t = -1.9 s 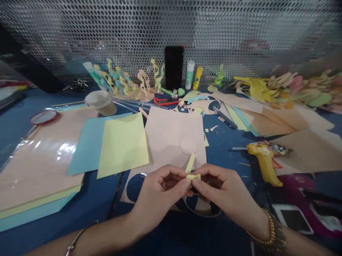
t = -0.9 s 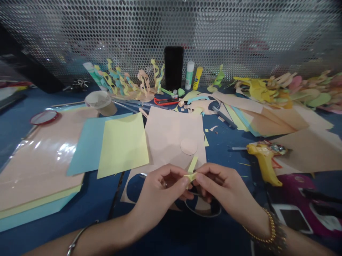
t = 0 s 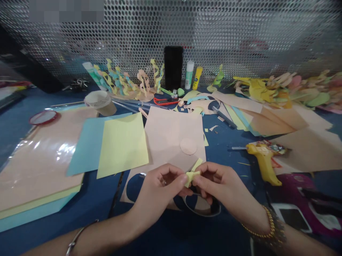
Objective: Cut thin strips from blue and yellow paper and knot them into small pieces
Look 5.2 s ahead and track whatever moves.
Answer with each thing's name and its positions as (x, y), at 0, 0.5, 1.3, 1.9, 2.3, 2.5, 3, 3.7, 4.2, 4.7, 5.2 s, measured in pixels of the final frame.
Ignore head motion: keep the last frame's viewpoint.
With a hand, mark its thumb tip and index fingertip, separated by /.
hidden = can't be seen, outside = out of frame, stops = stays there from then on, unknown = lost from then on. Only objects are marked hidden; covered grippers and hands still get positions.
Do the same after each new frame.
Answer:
yellow paper strip: (192, 174) (192, 174) (192, 175) (192, 175) (191, 175) (191, 174) (191, 176) (190, 175) (190, 175) (187, 188) (185, 191)
left hand: (189, 175)/(186, 182) (188, 176)/(188, 181) (187, 174)/(189, 179) (187, 175)/(187, 179) (188, 175)/(189, 179) (187, 175)/(188, 180) (189, 177)/(186, 181) (187, 177)/(185, 182) (188, 176)/(185, 177) (182, 190)/(192, 192) (179, 192)/(187, 203)
right hand: (191, 175)/(195, 182) (191, 179)/(192, 183) (191, 179)/(191, 182) (189, 183)/(190, 185) (190, 181)/(188, 183) (190, 180)/(190, 183) (189, 182)/(188, 183) (192, 176)/(191, 183) (193, 176)/(193, 181) (201, 190)/(198, 193) (200, 192)/(197, 197)

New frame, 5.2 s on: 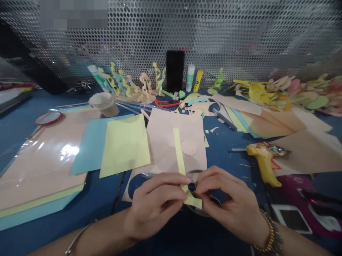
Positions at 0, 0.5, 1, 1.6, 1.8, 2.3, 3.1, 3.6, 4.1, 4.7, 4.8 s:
yellow paper strip: (186, 191) (190, 193) (191, 178) (191, 177) (191, 177) (190, 178) (192, 178) (193, 176) (191, 178) stops
left hand: (180, 192)/(188, 201) (185, 193)/(191, 193) (188, 180)/(187, 186) (188, 184)/(186, 185) (189, 182)/(187, 185) (190, 183)/(186, 187) (190, 182)/(188, 184) (191, 181)/(189, 183) (189, 175)/(189, 183) (191, 181)/(189, 184) (191, 180)/(189, 184)
right hand: (201, 191)/(198, 196) (197, 193)/(190, 192) (191, 185)/(189, 186) (193, 184)/(192, 184) (192, 184)/(192, 185) (196, 178)/(193, 181) (193, 179)/(194, 182) (191, 179)/(191, 182) (191, 179)/(192, 181) (192, 178)/(194, 180) (193, 175)/(194, 179)

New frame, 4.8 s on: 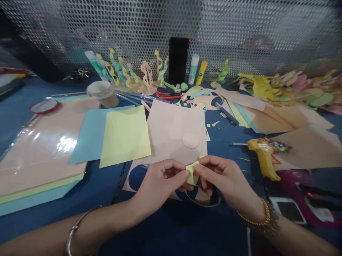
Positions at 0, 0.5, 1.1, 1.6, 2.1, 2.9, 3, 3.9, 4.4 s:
left hand: (192, 171)/(190, 175) (193, 173)/(193, 174) (193, 170)/(190, 176) (192, 172)/(191, 176) (192, 169)/(190, 174) (192, 172)/(194, 175) (191, 171)/(194, 175) (190, 169)/(189, 170) (190, 169)/(189, 164)

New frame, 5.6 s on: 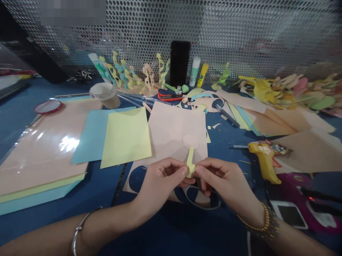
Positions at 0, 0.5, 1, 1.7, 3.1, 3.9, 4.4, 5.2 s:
yellow paper strip: (190, 166) (191, 167) (191, 166) (192, 170) (195, 177) (188, 169) (188, 169) (193, 176)
left hand: (189, 167)/(188, 171) (191, 169)/(191, 173) (191, 168)/(190, 173) (193, 167)/(191, 174) (193, 175)/(191, 176) (190, 175)/(189, 178) (189, 172)/(187, 178) (189, 171)/(188, 179)
right hand: (194, 167)/(192, 172) (194, 168)/(196, 175) (196, 164)/(195, 177) (189, 177)/(194, 176) (191, 170)/(194, 176) (188, 172)/(191, 177) (188, 173)/(191, 176) (190, 178)/(191, 179)

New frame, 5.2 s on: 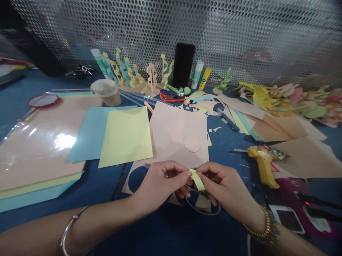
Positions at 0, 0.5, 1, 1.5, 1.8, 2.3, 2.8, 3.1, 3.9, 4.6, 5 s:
yellow paper strip: (196, 178) (186, 184) (178, 159) (180, 156) (178, 157) (176, 162) (176, 164) (177, 160) (195, 172) (195, 171) (194, 174)
left hand: (192, 174)/(192, 181) (192, 170)/(192, 175) (191, 169)/(190, 171) (192, 170)/(188, 170) (190, 170)/(185, 171) (192, 169)/(190, 171) (192, 169)/(190, 172) (192, 168)/(186, 162) (192, 171)/(193, 173) (192, 168)/(193, 175) (192, 171)/(192, 178)
right hand: (192, 180)/(194, 182) (192, 176)/(193, 184) (192, 176)/(194, 180) (193, 175)/(195, 180) (192, 175)/(195, 179) (191, 176)/(191, 174) (192, 174)/(191, 171) (193, 173)/(193, 172) (193, 175)/(194, 176) (202, 169)/(195, 164) (197, 174)/(198, 178)

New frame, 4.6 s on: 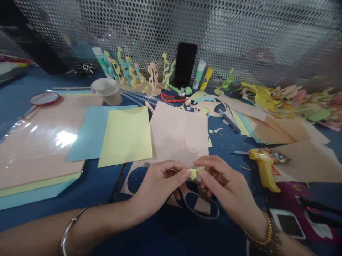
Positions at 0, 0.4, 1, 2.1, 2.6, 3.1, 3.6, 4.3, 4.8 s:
yellow paper strip: (194, 173) (194, 176) (203, 180) (183, 190) (196, 176) (196, 176) (195, 175) (197, 176) (196, 178)
left hand: (192, 170)/(192, 177) (192, 173)/(192, 180) (194, 179)/(191, 186) (192, 174)/(195, 184) (197, 182)/(195, 186) (195, 176)/(193, 186) (194, 177)/(192, 186) (194, 180)/(192, 182) (194, 181)/(193, 176)
right hand: (202, 171)/(195, 166) (197, 176)/(197, 180) (231, 152)/(227, 147) (198, 179)/(199, 184) (197, 174)/(197, 179) (195, 183)/(194, 169) (196, 181)/(193, 172) (199, 173)/(197, 181) (196, 177)/(195, 182)

